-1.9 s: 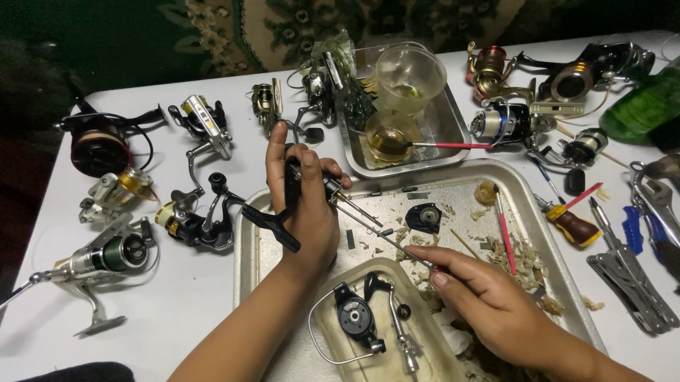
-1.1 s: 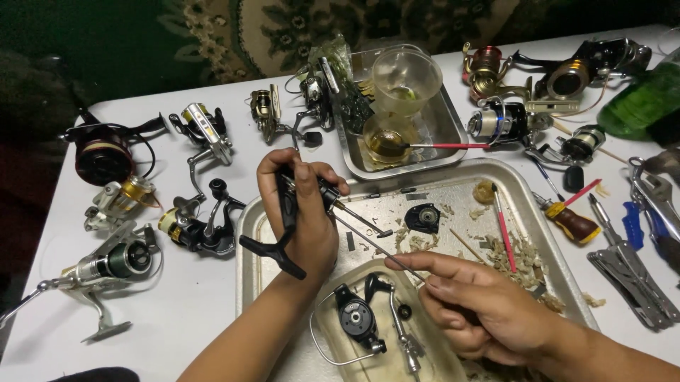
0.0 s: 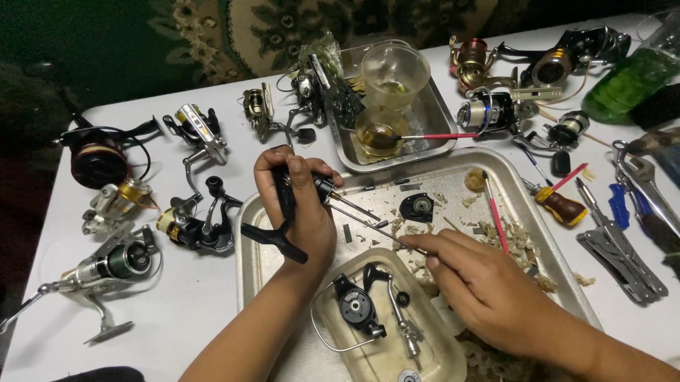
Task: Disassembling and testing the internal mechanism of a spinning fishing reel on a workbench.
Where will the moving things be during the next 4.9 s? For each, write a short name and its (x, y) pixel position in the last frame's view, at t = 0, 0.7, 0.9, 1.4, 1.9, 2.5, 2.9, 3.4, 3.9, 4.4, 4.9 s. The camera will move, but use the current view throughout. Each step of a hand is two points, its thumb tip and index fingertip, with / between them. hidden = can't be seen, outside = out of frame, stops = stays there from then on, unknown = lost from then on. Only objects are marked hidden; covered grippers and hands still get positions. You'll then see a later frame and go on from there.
long red-handled screwdriver: (408, 246) (415, 236) (414, 237) (416, 229) (420, 235) (420, 238) (419, 231) (415, 227) (414, 227) (411, 229) (413, 241)
left hand: (295, 162)/(290, 160) (291, 158)/(285, 158) (292, 158)/(285, 157) (314, 163)/(290, 156) (323, 166)/(295, 155) (322, 164)/(297, 155) (318, 163)/(293, 155) (318, 161)/(294, 155) stops
right hand: (434, 262)/(404, 240) (432, 262)/(427, 223) (427, 257)/(428, 240) (437, 254)/(432, 238) (434, 259)/(433, 241) (440, 252)/(421, 237) (437, 253)/(426, 227) (434, 248)/(417, 223) (434, 249)/(417, 224) (426, 253)/(413, 226) (434, 250)/(401, 232)

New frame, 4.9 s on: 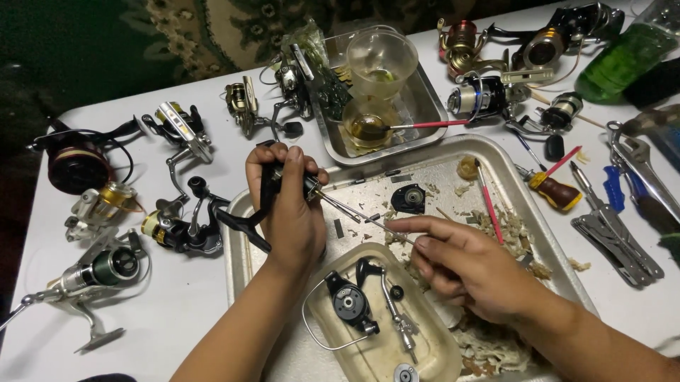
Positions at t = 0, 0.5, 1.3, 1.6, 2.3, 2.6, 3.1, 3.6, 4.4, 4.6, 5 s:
long red-handled screwdriver: (401, 236) (394, 232) (398, 223) (402, 222) (408, 214) (404, 212) (405, 214) (406, 218) (406, 220) (408, 218) (406, 214)
right hand: (422, 244)/(389, 226) (411, 255)/(384, 227) (425, 251)/(390, 211) (426, 242)/(405, 221) (421, 235)/(419, 217) (421, 230)/(420, 217) (422, 234)/(414, 218) (424, 236)/(410, 213) (425, 226)/(408, 232) (421, 229)/(413, 219) (431, 235)/(417, 220)

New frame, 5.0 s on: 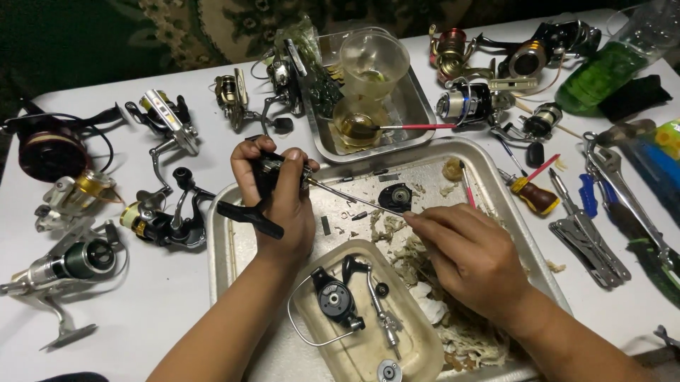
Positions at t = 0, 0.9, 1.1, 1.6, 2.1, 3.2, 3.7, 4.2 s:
long red-handled screwdriver: (396, 213) (401, 211) (401, 214) (400, 212) (409, 202) (407, 206) (405, 209) (401, 211)
right hand: (420, 235)/(408, 219) (417, 231)/(415, 220) (426, 224)/(416, 201) (421, 230)/(415, 199) (432, 221)/(427, 202) (425, 224)/(420, 207) (423, 225)/(417, 211) (426, 225)/(409, 214)

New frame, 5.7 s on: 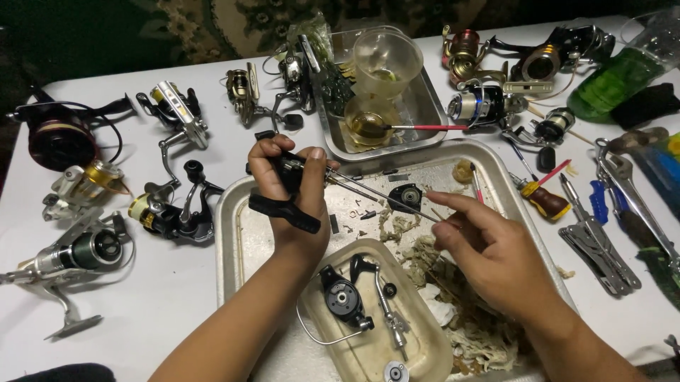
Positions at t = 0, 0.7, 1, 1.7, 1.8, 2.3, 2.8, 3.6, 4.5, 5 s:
black spinning reel body: (293, 173) (291, 169) (291, 170) (290, 171) (290, 171) (291, 172) (290, 171) (289, 170) (285, 174) (278, 169)
long red-handled screwdriver: (418, 212) (417, 207) (418, 206) (410, 215) (409, 215) (408, 218) (408, 222) (413, 217) (486, 280) (486, 280)
left hand: (315, 154)/(287, 152) (311, 153)/(285, 150) (310, 152)/(283, 150) (310, 151)/(283, 149) (309, 151)/(282, 149) (311, 152)/(283, 151) (308, 152)/(283, 150) (307, 149)/(281, 148) (302, 151)/(275, 154) (294, 142)/(264, 145)
right hand: (437, 230)/(428, 196) (442, 223)/(431, 192) (441, 227)/(433, 207) (429, 234)/(420, 214) (430, 235)/(421, 214) (433, 241)/(421, 220) (438, 238)/(421, 212) (431, 236)/(421, 212) (502, 262)/(496, 251) (371, 212)/(376, 207)

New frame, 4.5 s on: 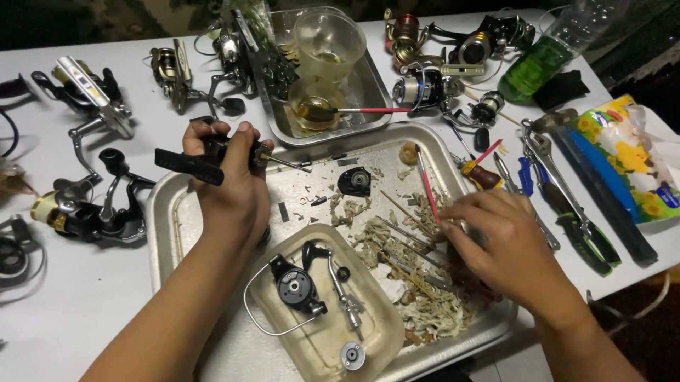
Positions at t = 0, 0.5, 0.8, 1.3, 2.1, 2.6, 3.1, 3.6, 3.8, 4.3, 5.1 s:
black spinning reel body: (224, 153) (216, 147) (216, 146) (215, 146) (216, 146) (220, 147) (236, 198) (263, 256) (265, 258) (268, 254) (263, 257)
small metal bearing ring: hidden hidden hidden hidden hidden hidden hidden (299, 261) (300, 262) (299, 263) (363, 266)
left hand: (241, 127)/(211, 132) (231, 117)/(198, 122) (234, 117)/(201, 122) (235, 117)/(201, 122) (234, 118)/(201, 123) (239, 117)/(209, 121) (261, 168)/(237, 173) (275, 219)/(259, 236) (278, 222)/(258, 241) (275, 222)/(257, 239) (265, 227)/(256, 243)
right hand: (444, 229)/(438, 219) (321, 191)/(325, 186) (324, 195)/(329, 189) (326, 197)/(334, 187) (327, 205)/(323, 200) (329, 236)/(330, 237) (340, 254)/(337, 188) (305, 281)/(283, 240) (304, 277)/(291, 250) (306, 281)/(300, 252) (360, 293)/(350, 251)

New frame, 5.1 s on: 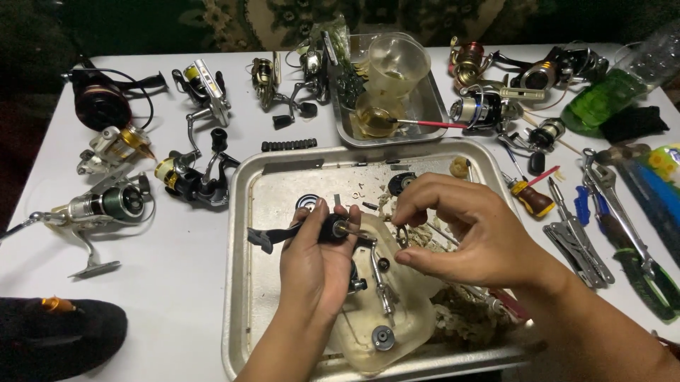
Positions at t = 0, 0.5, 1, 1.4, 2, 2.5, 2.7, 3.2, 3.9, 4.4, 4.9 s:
black spinning reel body: (317, 229) (317, 231) (318, 234) (324, 237) (337, 244) (338, 245) (340, 244) (343, 245) (345, 246) (326, 239) (275, 202)
small metal bearing ring: (403, 238) (413, 224) (373, 236) (370, 239) hidden hidden hidden hidden hidden hidden hidden
left hand: (322, 205)/(313, 216) (321, 208)/(310, 216) (327, 210)/(314, 214) (331, 213)/(318, 214) (348, 226)/(335, 218) (348, 223)/(337, 217) (351, 222)/(340, 219) (355, 223)/(343, 221) (357, 225)/(350, 220) (329, 214)/(328, 214) (272, 177)/(268, 171)
right hand: (398, 259)/(393, 224) (418, 245)/(407, 215) (371, 251)/(365, 230) (384, 233)/(380, 218) (375, 247)/(370, 234) (375, 252)/(372, 237) (376, 251)/(373, 237) (374, 258)/(377, 246) (377, 263)/(378, 252) (390, 239)/(388, 233) (371, 240)/(372, 228)

